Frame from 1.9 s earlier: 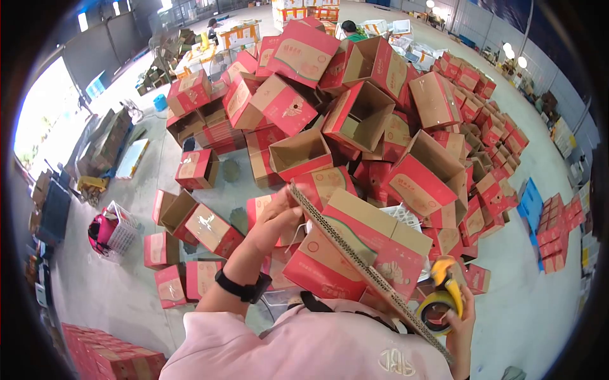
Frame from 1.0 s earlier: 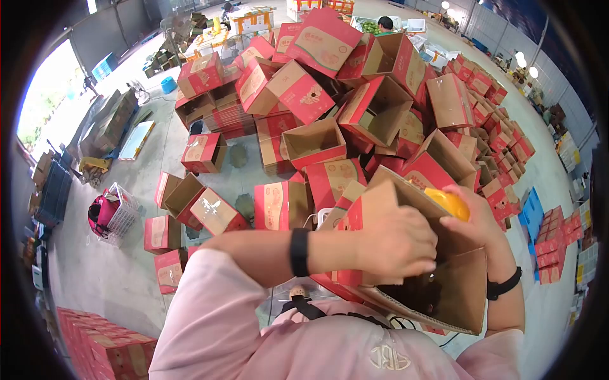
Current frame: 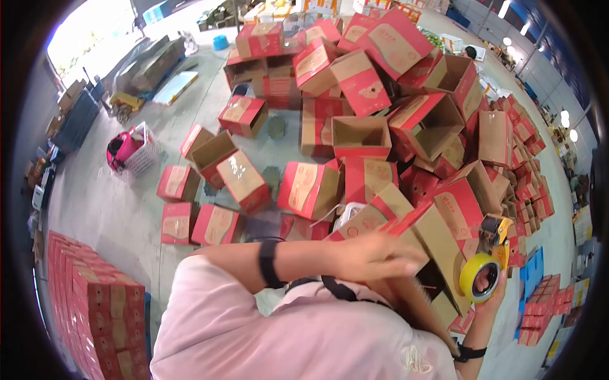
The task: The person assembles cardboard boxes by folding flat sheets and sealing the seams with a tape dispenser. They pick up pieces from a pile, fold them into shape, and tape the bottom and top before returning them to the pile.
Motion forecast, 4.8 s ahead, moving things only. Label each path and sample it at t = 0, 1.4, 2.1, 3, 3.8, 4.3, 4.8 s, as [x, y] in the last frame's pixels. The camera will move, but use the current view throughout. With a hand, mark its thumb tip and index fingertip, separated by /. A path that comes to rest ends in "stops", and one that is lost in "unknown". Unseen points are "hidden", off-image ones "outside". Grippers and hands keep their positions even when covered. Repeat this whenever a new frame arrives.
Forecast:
yellow tape dispenser: [486, 261] [395, 162] [483, 285] [473, 258] [438, 332] [506, 235] [451, 246]
red and brown cardboard box: [423, 266] hidden [441, 275] [424, 276] [430, 265] [444, 285] [436, 290]
right hand: [503, 273]/[491, 267] [376, 148]/[391, 145] [480, 313]/[501, 287] [481, 266]/[486, 239] [435, 348]/[447, 328] [511, 229]/[515, 224] [445, 225]/[455, 221]

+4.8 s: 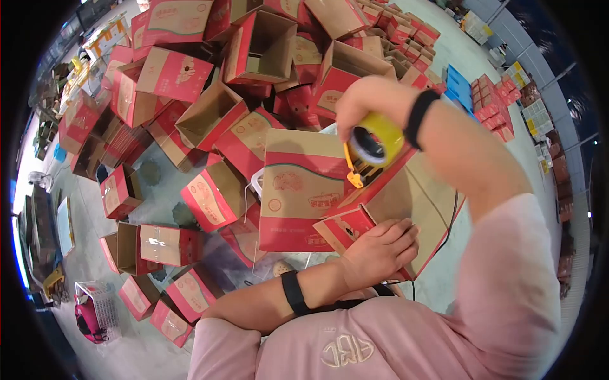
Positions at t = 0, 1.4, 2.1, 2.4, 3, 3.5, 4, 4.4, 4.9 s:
yellow tape dispenser: [371, 147] [405, 202] [440, 217] [457, 198] [409, 116] [445, 120] [434, 145] [462, 122] [437, 145]
red and brown cardboard box: [395, 214] [147, 107] stops
red and brown cardboard box: [303, 190] [333, 189] [358, 223] [406, 220] [424, 195] [441, 193] [404, 191] [370, 176] [372, 185]
left hand: [399, 258]/[415, 242] [285, 210]/[263, 187] [272, 174]/[250, 136] [293, 142]/[274, 114] [426, 210]/[425, 195] [452, 241]/[473, 215] [358, 199]/[361, 175] [352, 121]/[335, 113] [388, 220]/[391, 167]
right hand: [347, 134]/[354, 119] [406, 213]/[402, 206] [452, 229]/[452, 198] [465, 222]/[457, 182] [424, 133]/[413, 110] [454, 131]/[451, 117] [448, 149]/[442, 130] [492, 138]/[483, 111] [460, 134]/[456, 113]

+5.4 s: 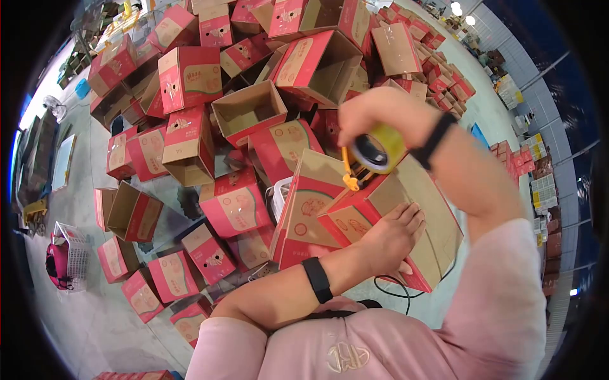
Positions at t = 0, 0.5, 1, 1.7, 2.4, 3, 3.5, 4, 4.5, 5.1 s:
yellow tape dispenser: [369, 155] [481, 273] [463, 234] [405, 166] [427, 232] [412, 243] [460, 260] [467, 219] [447, 182] [507, 175]
red and brown cardboard box: [400, 218] [383, 209] [382, 203] [401, 226] [231, 202] stops
red and brown cardboard box: [309, 209] [309, 209] [309, 209] [309, 209] [309, 209] [354, 217] [405, 238] [426, 234] [420, 246] [413, 228]
left hand: [405, 267]/[423, 219] [406, 263]/[419, 231] [381, 253]/[385, 216] [407, 271]/[424, 254] [286, 169]/[271, 160] [312, 195]/[310, 181] [424, 150]/[388, 115] [426, 179]/[404, 140] [426, 255]/[428, 243] [424, 280]/[442, 264]
right hand: [344, 135]/[358, 125] [484, 288]/[487, 263] [447, 218]/[450, 210] [384, 153]/[392, 145] [438, 232]/[434, 223] [419, 250]/[417, 243] [460, 289]/[464, 248] [464, 241]/[470, 212] [450, 204]/[445, 176] [514, 180]/[509, 166]

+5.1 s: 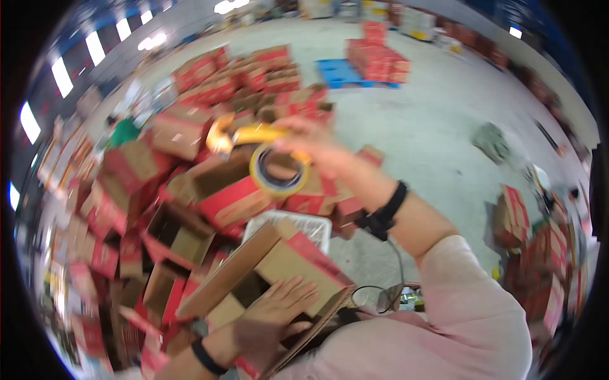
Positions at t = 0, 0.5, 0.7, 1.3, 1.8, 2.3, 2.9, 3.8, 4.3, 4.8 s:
yellow tape dispenser: [266, 157] [259, 249] [254, 242] [253, 260] [193, 311] [317, 262] [286, 208] [365, 279] [280, 248] [319, 242]
red and brown cardboard box: [266, 294] [276, 292] [277, 278] [268, 276] [264, 293] [269, 278] [264, 284] [262, 292] [225, 257] [114, 316]
red and brown cardboard box: [233, 324] [233, 324] [233, 324] [233, 324] [233, 324] [233, 324] [233, 324] [233, 324] [233, 324] [272, 291]
left hand: [312, 324]/[319, 292] [212, 339]/[199, 322] [203, 297]/[195, 288] [290, 319]/[255, 292] [292, 323]/[257, 293] [287, 324]/[261, 308] [274, 359]/[249, 339] [308, 331]/[283, 309] [212, 337]/[196, 329] [257, 325]/[235, 322]
right hand: [271, 153]/[264, 139] [268, 234]/[254, 224] [263, 222]/[250, 210] [257, 246]/[242, 223] [178, 321]/[176, 304] [343, 264]/[315, 243] [275, 216]/[270, 202] [350, 278]/[345, 262] [279, 262]/[263, 238] [327, 243]/[322, 241]

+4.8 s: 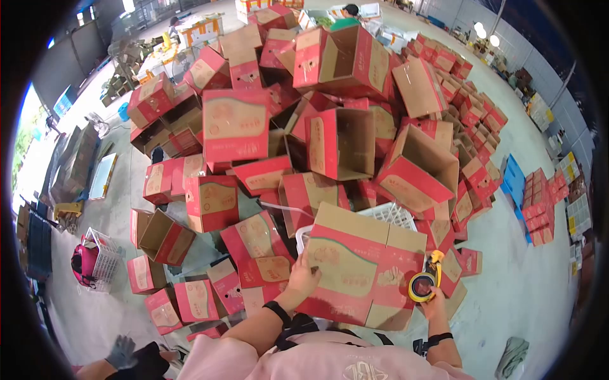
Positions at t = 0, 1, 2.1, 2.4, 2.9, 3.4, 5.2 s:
yellow tape dispenser: [425, 280] [470, 271] [482, 217] [462, 247] [482, 258] [406, 173] [428, 271]
red and brown cardboard box: [362, 268] [393, 285] [399, 288] [408, 284] [386, 266] [389, 270] [386, 260]
left hand: [320, 274]/[308, 251] [351, 257]/[332, 223] [413, 325]/[430, 301] [370, 301]/[383, 284] [369, 232]/[366, 214] [392, 312]/[407, 275] [323, 235]/[324, 236]
right hand: [429, 288]/[427, 281] [466, 292]/[470, 261] [499, 229]/[494, 206] [477, 252]/[468, 235] [483, 292]/[499, 256] [410, 165]/[414, 157] [444, 281]/[442, 250]

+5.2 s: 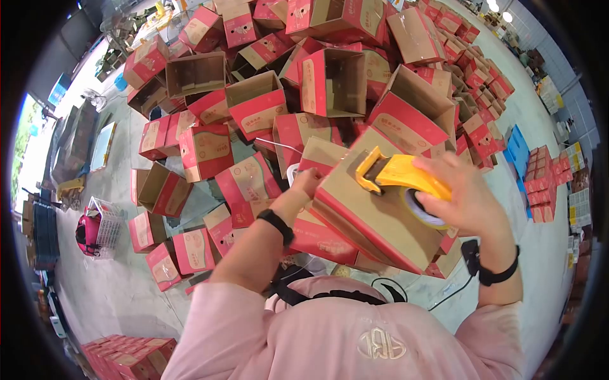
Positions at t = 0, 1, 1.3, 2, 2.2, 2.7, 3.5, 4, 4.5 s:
yellow tape dispenser: [409, 183] [456, 200] [417, 101] [463, 278] [425, 235] [385, 149] [429, 243] [451, 245] [476, 172]
red and brown cardboard box: [381, 204] [366, 182] [392, 190] [406, 197] [395, 182] [263, 83] stops
red and brown cardboard box: [319, 228] [319, 228] [319, 228] [319, 228] [319, 228] [319, 228] [392, 183] [484, 246] [510, 219]
left hand: [314, 172]/[315, 173] [323, 198]/[307, 174] [358, 252]/[383, 217] [393, 263]/[416, 227] [395, 261]/[418, 225] [286, 153]/[264, 131] [304, 176]/[313, 163] [338, 124]/[331, 104] [367, 179]/[359, 142]
right hand: [428, 197]/[423, 159] [452, 207]/[460, 191] [406, 76]/[416, 82] [464, 282]/[466, 267] [422, 247]/[430, 232] [399, 167]/[401, 148] [430, 251]/[429, 246] [452, 268]/[458, 230] [470, 188]/[480, 171]

